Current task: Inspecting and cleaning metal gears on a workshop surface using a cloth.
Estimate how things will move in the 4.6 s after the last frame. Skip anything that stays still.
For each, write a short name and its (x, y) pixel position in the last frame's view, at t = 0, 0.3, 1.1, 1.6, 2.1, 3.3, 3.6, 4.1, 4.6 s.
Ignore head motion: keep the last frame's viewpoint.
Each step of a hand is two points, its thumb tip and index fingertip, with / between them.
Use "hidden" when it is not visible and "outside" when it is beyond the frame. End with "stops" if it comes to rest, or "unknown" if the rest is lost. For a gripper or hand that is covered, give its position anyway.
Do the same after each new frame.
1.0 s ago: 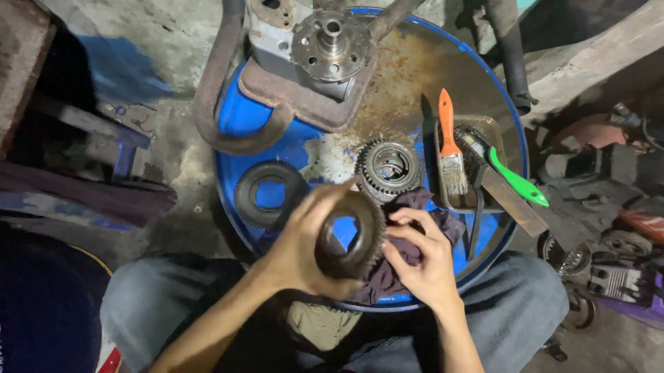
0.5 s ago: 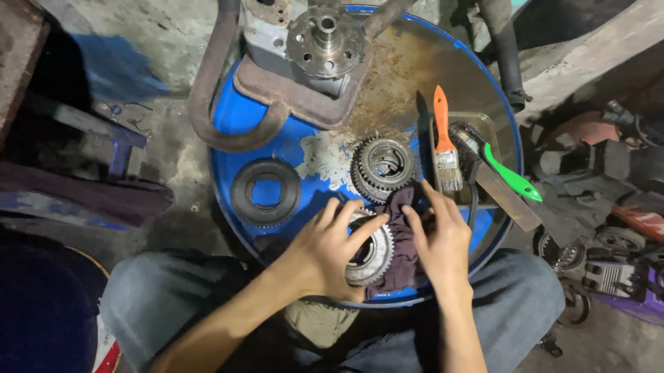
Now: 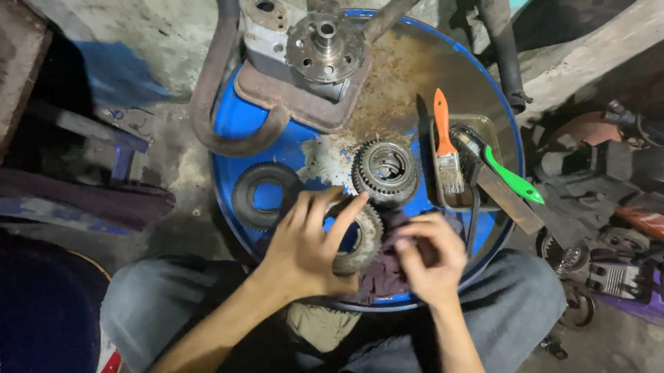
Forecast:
toothed metal ring gear: (349, 234) (344, 235) (344, 242) (347, 246) (348, 247) (350, 250) (346, 241) (346, 239) (349, 244)
left hand: (346, 270)/(368, 191) (344, 270)/(365, 190) (332, 217)/(350, 190) (330, 245)/(361, 204) (329, 231)/(358, 201) (359, 244)/(359, 198) (353, 232)/(345, 185) (340, 214)/(352, 193) (356, 225)/(374, 198)
right hand: (396, 237)/(400, 233) (366, 241)/(363, 240) (374, 230)/(372, 224) (346, 241)/(347, 229) (379, 229)/(385, 225) (391, 221)/(391, 221) (412, 221)/(409, 212) (374, 226)/(370, 224) (370, 235)/(376, 225)

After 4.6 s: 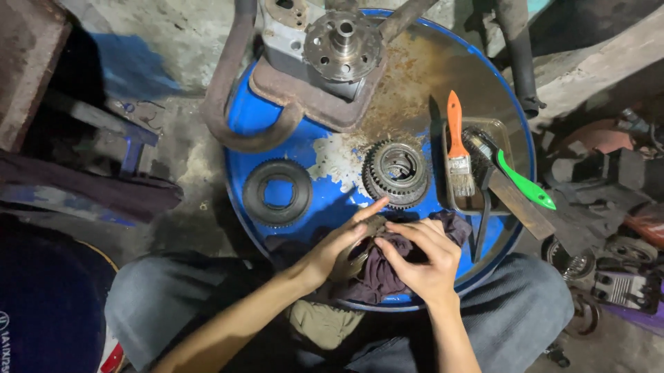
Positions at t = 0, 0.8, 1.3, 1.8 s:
toothed metal ring gear: (359, 243) (345, 232) (366, 236) (362, 236)
left hand: (367, 225)/(385, 198) (308, 196)/(369, 189) (340, 233)/(383, 196) (363, 219)/(385, 191)
right hand: (380, 235)/(386, 225) (398, 232)/(400, 234) (387, 223)/(386, 225) (392, 228)/(392, 230)

